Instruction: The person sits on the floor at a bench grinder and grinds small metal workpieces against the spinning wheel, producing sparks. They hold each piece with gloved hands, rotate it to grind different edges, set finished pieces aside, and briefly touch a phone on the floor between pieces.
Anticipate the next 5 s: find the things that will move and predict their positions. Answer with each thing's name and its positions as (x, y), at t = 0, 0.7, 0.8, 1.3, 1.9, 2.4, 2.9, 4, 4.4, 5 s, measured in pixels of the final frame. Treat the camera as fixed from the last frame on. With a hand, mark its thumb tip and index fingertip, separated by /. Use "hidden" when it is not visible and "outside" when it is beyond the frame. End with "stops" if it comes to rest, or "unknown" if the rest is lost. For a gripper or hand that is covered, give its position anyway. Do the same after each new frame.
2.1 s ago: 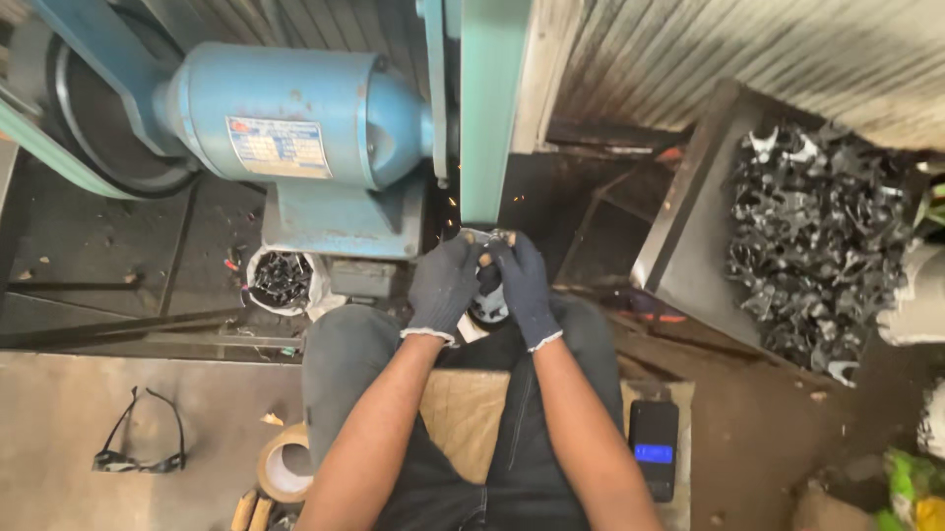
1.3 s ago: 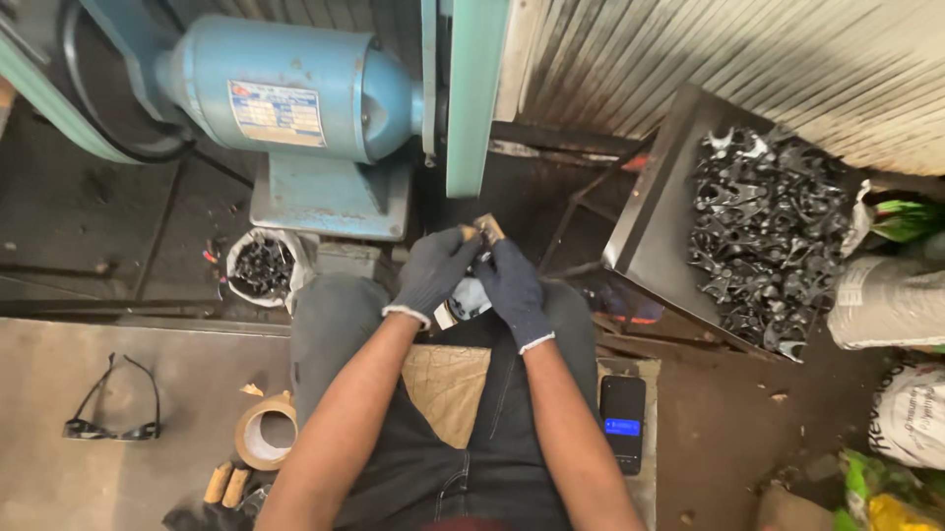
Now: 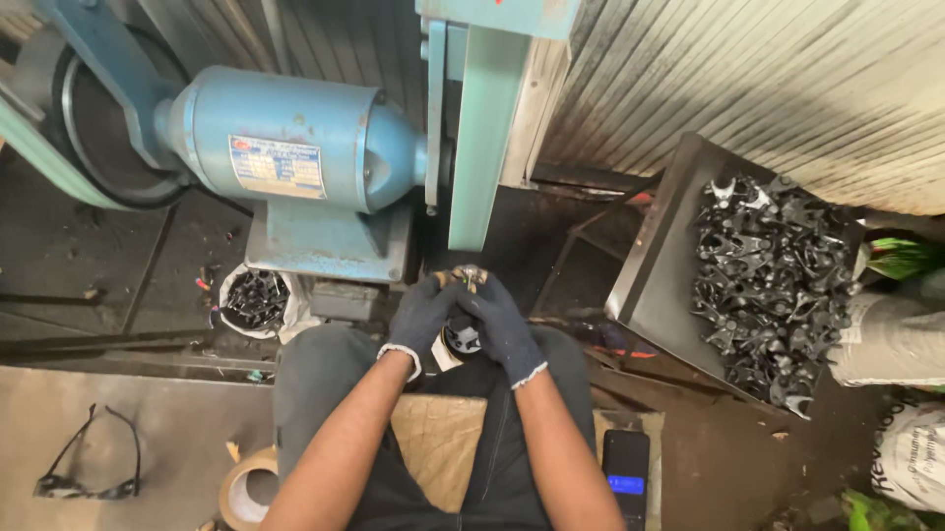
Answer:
forked metal workpiece: (468, 277) (467, 276) (465, 264) (490, 280) (493, 253) hidden hidden hidden hidden hidden
forked metal workpiece: hidden hidden hidden hidden hidden hidden (573, 296) (489, 298) (444, 263) (501, 286)
left hand: (458, 280)/(456, 283) (456, 279)/(465, 290) (457, 272)/(466, 279) (477, 290)/(475, 300) (484, 285)/(495, 273) (484, 324)/(474, 309) (513, 327)/(520, 314) (474, 314)/(472, 288) (435, 276)/(433, 274) (484, 287)/(483, 274)
right hand: (464, 294)/(461, 270) (461, 294)/(454, 271) (459, 273)/(450, 267) (485, 294)/(485, 266) (500, 243)/(502, 230) (689, 268)/(704, 255) (588, 305)/(593, 288) (496, 306)/(487, 303) (456, 271)/(451, 267) (499, 292)/(493, 283)

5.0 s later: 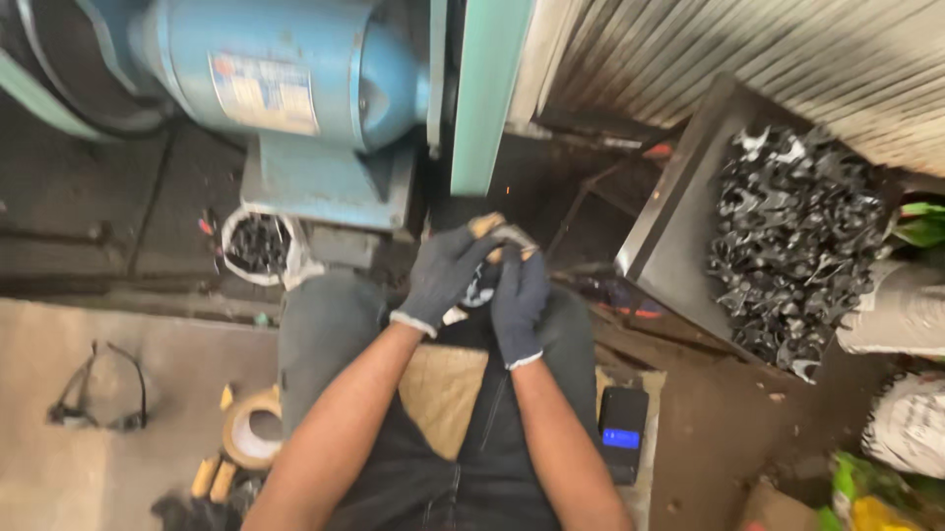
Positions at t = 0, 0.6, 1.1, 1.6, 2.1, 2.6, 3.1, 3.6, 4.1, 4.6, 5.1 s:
forked metal workpiece: (509, 236) (523, 223) (478, 218) (478, 217) (486, 227) (468, 228) (475, 213) (495, 210) (481, 247) (466, 227) (482, 228)
left hand: (492, 236)/(491, 223) (503, 229)/(495, 229) (471, 223)/(464, 232) (475, 216)/(468, 230) (473, 239)/(471, 231) (459, 230)/(453, 230) (463, 218)/(460, 226) (489, 216)/(490, 224) (465, 241)/(462, 232) (461, 234)/(457, 237) (467, 235)/(470, 230)
right hand: (507, 243)/(501, 233) (521, 232)/(518, 220) (489, 231)/(486, 229) (489, 227)/(484, 231) (489, 232)/(480, 229) (477, 237)/(475, 237) (483, 220)/(477, 221) (510, 213)/(504, 210) (470, 266)/(479, 222) (460, 235)/(452, 223) (473, 244)/(465, 219)

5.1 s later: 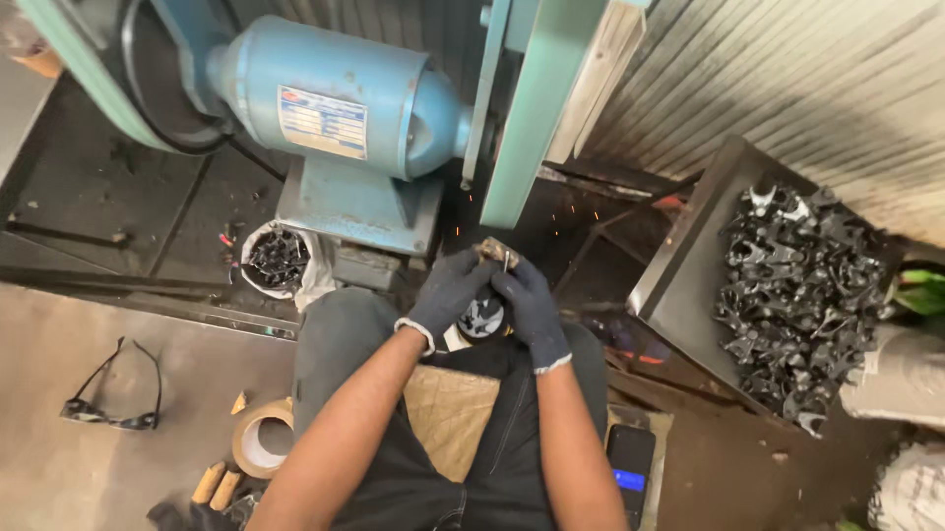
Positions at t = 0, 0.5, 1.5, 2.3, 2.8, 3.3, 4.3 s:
forked metal workpiece: hidden hidden hidden hidden hidden (589, 281) (526, 287)
left hand: (489, 265)/(492, 261) (484, 241)/(478, 249) (492, 268)/(494, 266) (499, 266)/(505, 259) (515, 318)/(511, 316) (534, 315)/(538, 271) (515, 299)/(512, 271)
right hand: (494, 274)/(488, 251) (484, 257)/(482, 234) (505, 274)/(506, 253) (539, 252)/(537, 239) (745, 279)/(754, 280) (567, 235)/(581, 209) (528, 293)/(514, 284)

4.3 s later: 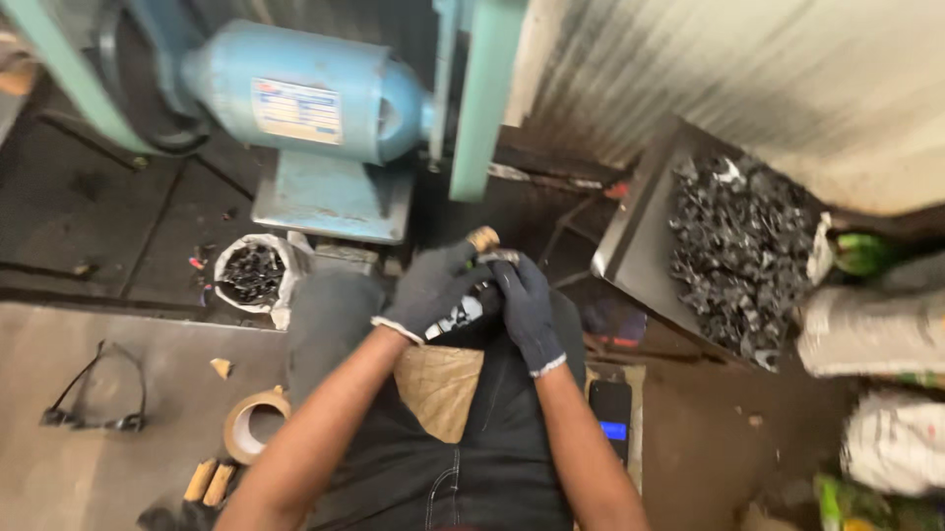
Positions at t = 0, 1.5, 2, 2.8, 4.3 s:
forked metal workpiece: (498, 258) (464, 226) (479, 244) (466, 233) (466, 241)
left hand: (488, 267)/(483, 243) (456, 228)/(451, 229) (475, 245)/(461, 247) (463, 233)/(455, 250) (453, 240)/(459, 235)
right hand: (499, 265)/(486, 259) (470, 234)/(465, 231) (484, 256)/(482, 248) (475, 241)/(474, 242) (460, 256)/(474, 249)

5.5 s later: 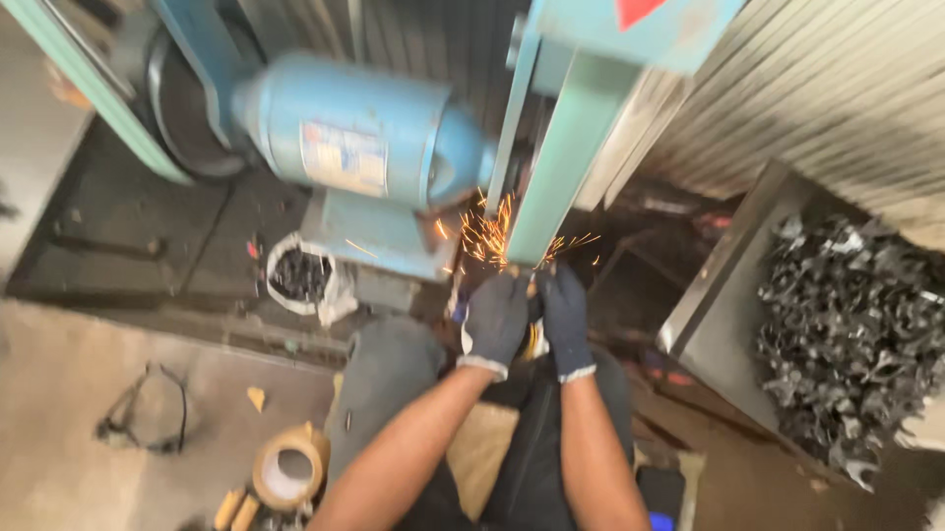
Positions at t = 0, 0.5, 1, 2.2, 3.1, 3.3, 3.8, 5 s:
forked metal workpiece: (532, 271) (523, 292) (530, 305) (519, 264) (528, 287) (531, 287) (541, 265) hidden
left hand: (523, 280)/(518, 283) (522, 291)/(516, 291) (516, 306)/(523, 314) (511, 274)/(504, 275) (513, 295)/(517, 283) (520, 306)/(518, 302) (527, 300)/(539, 283) (553, 400)/(554, 392)
right hand: (542, 274)/(535, 271) (519, 312)/(535, 279) (517, 334)/(515, 294) (510, 289)/(507, 264) (517, 304)/(521, 273) (534, 297)/(538, 277) (553, 250)/(556, 236) (748, 382)/(763, 376)

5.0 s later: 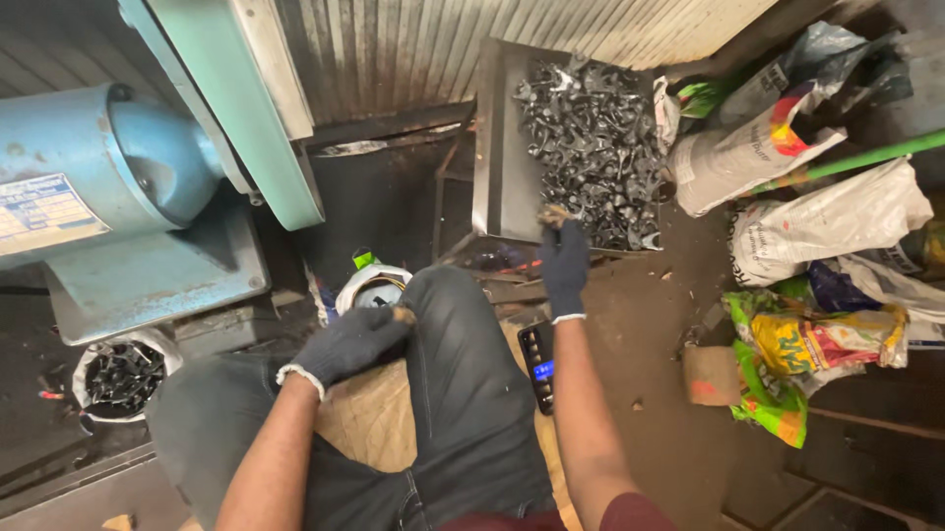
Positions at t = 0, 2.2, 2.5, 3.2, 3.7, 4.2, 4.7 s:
forked metal workpiece: (555, 215) hidden hidden (310, 245) (353, 245) (346, 226) (336, 255)

